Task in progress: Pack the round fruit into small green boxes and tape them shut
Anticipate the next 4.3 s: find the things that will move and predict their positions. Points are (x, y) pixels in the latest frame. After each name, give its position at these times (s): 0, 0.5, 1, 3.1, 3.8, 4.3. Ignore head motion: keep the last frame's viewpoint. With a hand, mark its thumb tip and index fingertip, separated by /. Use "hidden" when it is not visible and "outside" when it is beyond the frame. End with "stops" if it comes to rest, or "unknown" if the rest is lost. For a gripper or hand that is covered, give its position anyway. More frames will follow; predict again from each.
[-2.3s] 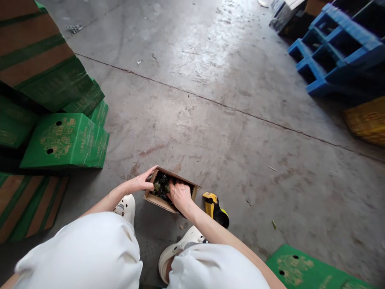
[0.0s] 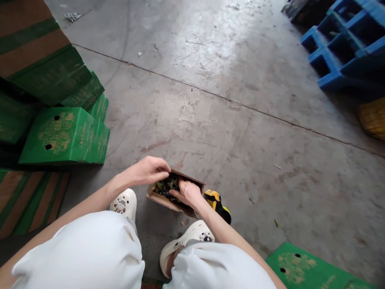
left hand: (167, 175)/(169, 173) (164, 186)/(162, 190) unknown
right hand: (172, 191)/(180, 183) (175, 191)/(176, 179) (176, 200)/(176, 188) (181, 207)/(177, 201) (184, 199)/(192, 200) (186, 199)/(196, 184)

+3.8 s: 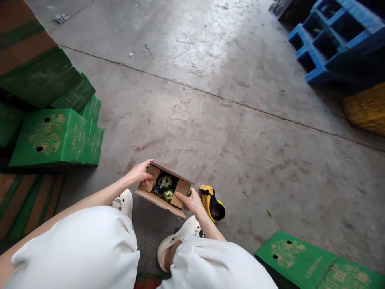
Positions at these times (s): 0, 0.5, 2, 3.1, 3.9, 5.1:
left hand: (153, 177)/(153, 159) (157, 161)/(157, 164) (150, 176)/(156, 161) (152, 194)/(158, 177) (158, 185)/(165, 179) (159, 200)/(168, 176)
right hand: (176, 192)/(184, 193) (178, 192)/(188, 178) (188, 205)/(179, 191) (175, 204)/(175, 201) (169, 190)/(166, 174) (212, 185)/(211, 173)

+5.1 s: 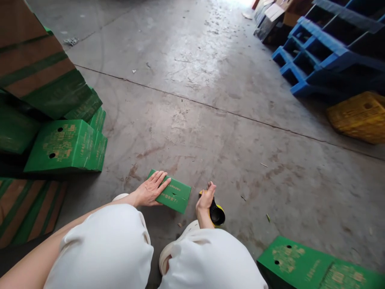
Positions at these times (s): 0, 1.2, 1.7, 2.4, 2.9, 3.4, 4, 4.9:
yellow tape dispenser: (215, 212) (215, 212) (215, 212) (215, 212) (215, 212) (215, 212) (196, 203) (163, 185)
left hand: (162, 203)/(170, 180) (165, 201)/(175, 185) (158, 193)/(155, 169) (155, 189)/(154, 171) (159, 194)/(162, 177) (160, 201)/(162, 178) (159, 201)/(161, 176) (156, 199)/(160, 179)
right hand: (210, 188)/(209, 178) (186, 179)/(182, 178) (183, 180)/(180, 182) (159, 206)/(159, 181) stops

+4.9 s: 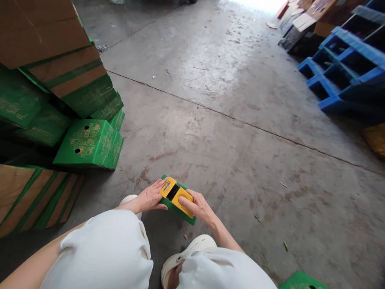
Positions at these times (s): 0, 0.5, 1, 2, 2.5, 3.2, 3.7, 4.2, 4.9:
small green cardboard box: (176, 201) (170, 197) (170, 197) (170, 197) (173, 197) (172, 193) (180, 197) (181, 201) (184, 202)
yellow tape dispenser: (178, 197) (172, 193) (172, 194) (179, 198) (179, 198) (179, 198) (194, 210) (201, 216) (243, 246)
left hand: (166, 208)/(173, 188) (162, 181)/(164, 185) (158, 177)/(156, 180) (156, 177)/(156, 181) (156, 181)/(156, 177) (158, 187)/(162, 172) (168, 207)/(171, 182) (171, 215)/(178, 184) (183, 219)/(194, 193)
right hand: (179, 197)/(184, 203) (173, 193)/(177, 199) (171, 195)/(179, 201) (177, 197)/(188, 204) (178, 197)/(188, 204) (178, 198)/(188, 204) (192, 208)/(201, 214) (197, 212)/(207, 219) (236, 241)/(247, 251)

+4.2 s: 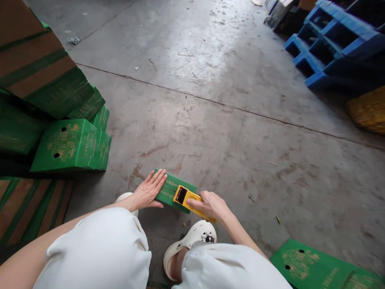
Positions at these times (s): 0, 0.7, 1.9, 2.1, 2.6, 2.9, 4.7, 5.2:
small green cardboard box: (172, 191) (175, 192) (178, 194) (176, 193) (174, 184) stops
yellow tape dispenser: (193, 203) (234, 225) (216, 215) (213, 208) (207, 190) (189, 197) (198, 204) (186, 194)
left hand: (165, 206)/(169, 175) (178, 208)/(186, 182) (178, 209)/(188, 185) (174, 205)/(189, 184) (176, 172)/(173, 162) (178, 180)/(177, 185) (183, 187)/(188, 173) (172, 214)/(178, 184)
right hand: (189, 200)/(200, 205) (229, 222)/(239, 230) (212, 210)/(219, 214) unknown

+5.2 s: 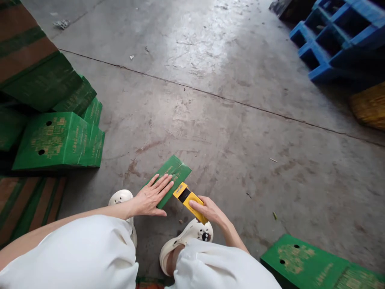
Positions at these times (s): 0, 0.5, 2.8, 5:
small green cardboard box: (170, 181) (160, 171) (150, 157) (164, 170)
yellow tape dispenser: (182, 193) (169, 182) (177, 194) (184, 199)
left hand: (166, 213)/(173, 182) (147, 186)/(152, 162) (145, 170)/(145, 147) (159, 182)/(157, 156)

